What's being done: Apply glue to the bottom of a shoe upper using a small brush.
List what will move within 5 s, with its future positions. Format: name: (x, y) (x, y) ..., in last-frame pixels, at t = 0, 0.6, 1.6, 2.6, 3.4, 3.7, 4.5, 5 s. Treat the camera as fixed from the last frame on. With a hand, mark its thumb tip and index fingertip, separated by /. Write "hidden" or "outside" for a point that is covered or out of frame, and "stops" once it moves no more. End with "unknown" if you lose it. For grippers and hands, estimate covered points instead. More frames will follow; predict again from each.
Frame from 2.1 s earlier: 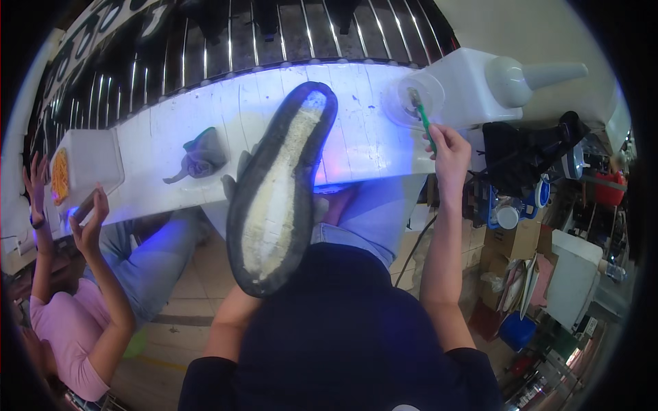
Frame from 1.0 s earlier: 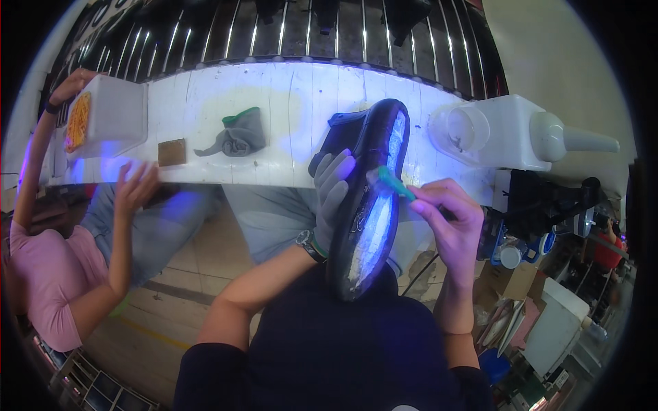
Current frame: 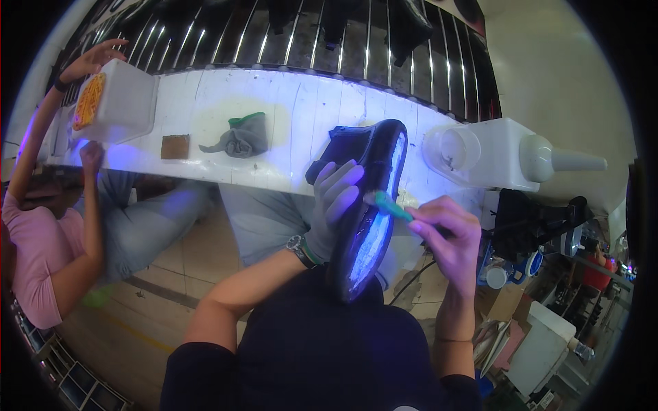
black boot upper with pale bottom: (367, 208) (367, 207) (374, 209) (384, 126) (348, 195) (351, 199) (363, 203) (364, 202)
green toothbrush: (394, 209) (381, 248) (399, 252) (430, 78) (450, 161) (458, 163) (381, 160) (376, 137)
left hand: (376, 211)/(354, 189) (378, 208)/(358, 181) (386, 243)/(403, 164) (359, 148)/(388, 126) (330, 157)/(361, 174) (333, 163)/(358, 176) (347, 164)/(369, 174) (344, 160)/(368, 168)
right hand: (409, 226)/(410, 210) (400, 256)/(400, 239) (415, 261)/(421, 240) (455, 97)/(455, 88) (456, 179)/(460, 179) (460, 179)/(460, 173) (397, 172)/(400, 167) (392, 145)/(394, 143)

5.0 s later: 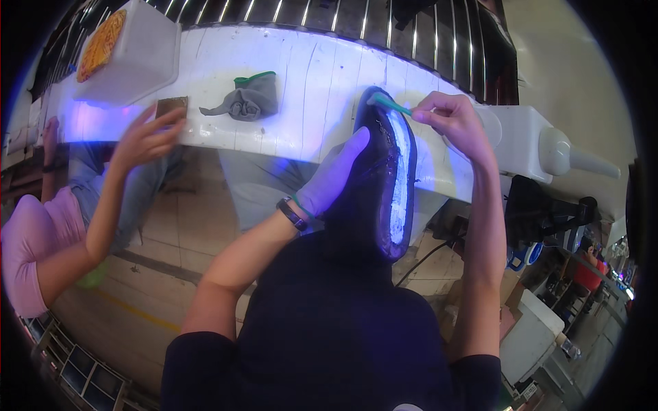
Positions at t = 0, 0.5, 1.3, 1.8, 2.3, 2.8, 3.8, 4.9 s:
black boot upper with pale bottom: (380, 175) (382, 177) (380, 178) (380, 185) (388, 184) (389, 226) (388, 170) (338, 121)
green toothbrush: (397, 107) (416, 166) (412, 221) (412, 228) (426, 237) (424, 216) (446, 205) (463, 167)
left hand: (363, 128)/(385, 139) (367, 134)/(387, 141) (361, 133)/(382, 141) (366, 138)/(384, 142) (387, 124)/(408, 142) (437, 222)/(441, 202) (391, 109)/(418, 123) (304, 85)/(336, 84)
right hand: (413, 117)/(415, 116) (432, 173)/(433, 168) (430, 223)/(429, 212) (433, 228)/(435, 218) (449, 228)/(444, 213) (447, 206)/(439, 184) (467, 198)/(467, 176) (440, 178)/(462, 169)

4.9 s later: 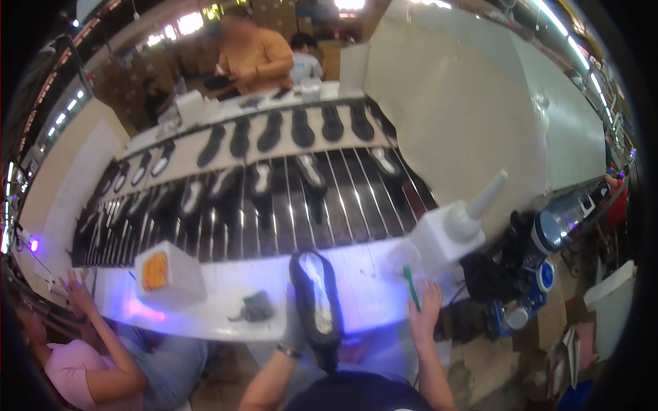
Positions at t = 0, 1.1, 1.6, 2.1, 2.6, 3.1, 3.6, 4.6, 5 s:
black boot upper with pale bottom: (317, 303) (349, 176) (343, 180) stops
green toothbrush: (412, 288) (412, 288) (412, 288) (412, 288) (412, 288) (412, 288) (422, 280) (429, 273) (433, 275)
left hand: (288, 288)/(309, 279) (327, 321)/(329, 314) (327, 319)/(329, 310) (322, 305)/(325, 299) (319, 288)/(325, 284) (320, 266)/(327, 264) (332, 238)/(335, 237) (345, 240)/(346, 226) (411, 279)/(398, 247)
right hand: (406, 303)/(418, 286) (344, 206)/(356, 197) (335, 238)/(361, 215) (335, 309)/(337, 286) (337, 313)/(336, 303) (380, 294)/(384, 277) (418, 293)/(426, 290) (433, 289)/(434, 285) (435, 285)/(434, 282)

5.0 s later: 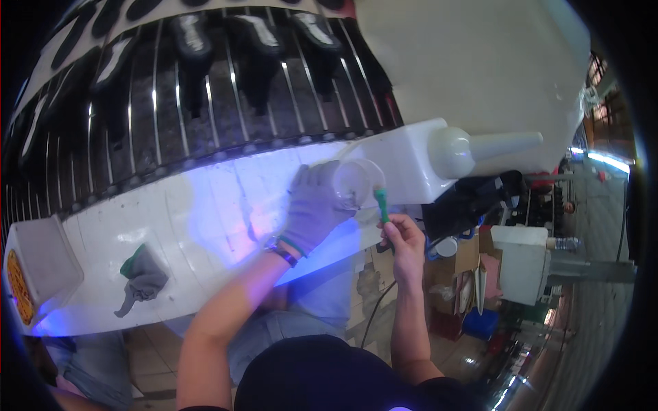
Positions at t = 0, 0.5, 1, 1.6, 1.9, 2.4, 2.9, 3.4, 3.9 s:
green toothbrush: (383, 210) (376, 216) (373, 206) (341, 180) (333, 184) (340, 181) (342, 210) (343, 171) (354, 168)
left hand: (351, 209)/(337, 163) (324, 220)/(310, 164) (185, 135)/(186, 115) (187, 131)/(188, 117) (180, 132)/(186, 113) (177, 129)/(183, 115) (187, 130)/(189, 118) stops
right hand: (385, 223)/(382, 218) (386, 225)/(375, 219) (392, 219)/(390, 210) (364, 169)/(363, 170) (361, 177)/(360, 177) (373, 178)/(367, 180) (375, 202)/(364, 200) (374, 172)/(368, 172) (385, 166)/(378, 164)

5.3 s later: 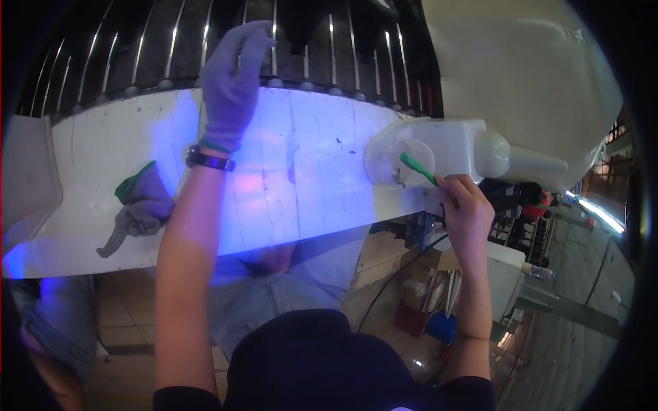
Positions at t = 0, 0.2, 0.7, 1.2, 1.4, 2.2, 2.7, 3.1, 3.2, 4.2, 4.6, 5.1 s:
green toothbrush: (422, 171) (416, 179) (410, 175) (403, 185) (397, 163) (385, 184) (410, 173) (413, 171) (408, 179) (385, 178) (378, 170) (389, 137)
left hand: (257, 37)/(268, 25) (259, 39)/(264, 29) (248, 33)/(257, 29) (246, 26)/(257, 28) (246, 25)/(258, 29) (237, 24)/(252, 27) (238, 20)/(255, 25) (238, 21)/(254, 24) (236, 21)/(252, 25) (244, 16)/(258, 23) stops
right hand: (436, 193)/(439, 189) (426, 194)/(430, 191) (415, 197)/(416, 188) (419, 199)/(421, 193) (424, 185)/(420, 175) (417, 201)/(410, 194) (419, 193)/(422, 189) (418, 192)/(415, 187) (419, 194)/(413, 190) (419, 191)/(413, 186) (415, 178)/(409, 176) (419, 142)/(416, 142)

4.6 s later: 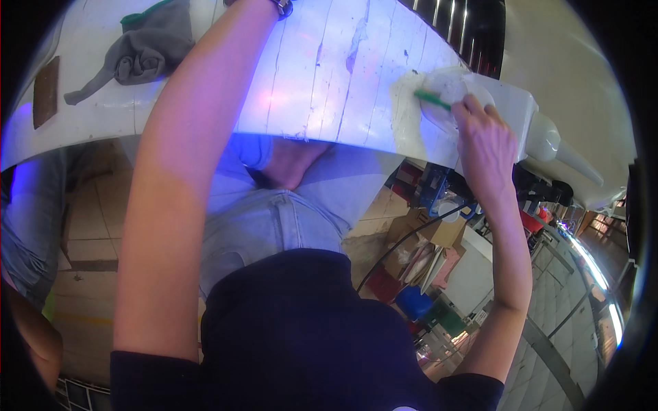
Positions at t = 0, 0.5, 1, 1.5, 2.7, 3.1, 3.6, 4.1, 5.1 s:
green toothbrush: (436, 101) (453, 74) (490, 104) (463, 122) (470, 111) (462, 85) (450, 84) (444, 81) (472, 125)
right hand: (472, 123)/(467, 118) (483, 91)/(479, 90) (502, 126)/(502, 121) (467, 145)/(471, 143) (491, 128)/(494, 128) (489, 107)/(488, 107) (476, 95)/(476, 96) (477, 97)/(476, 96) (480, 146)/(483, 140)

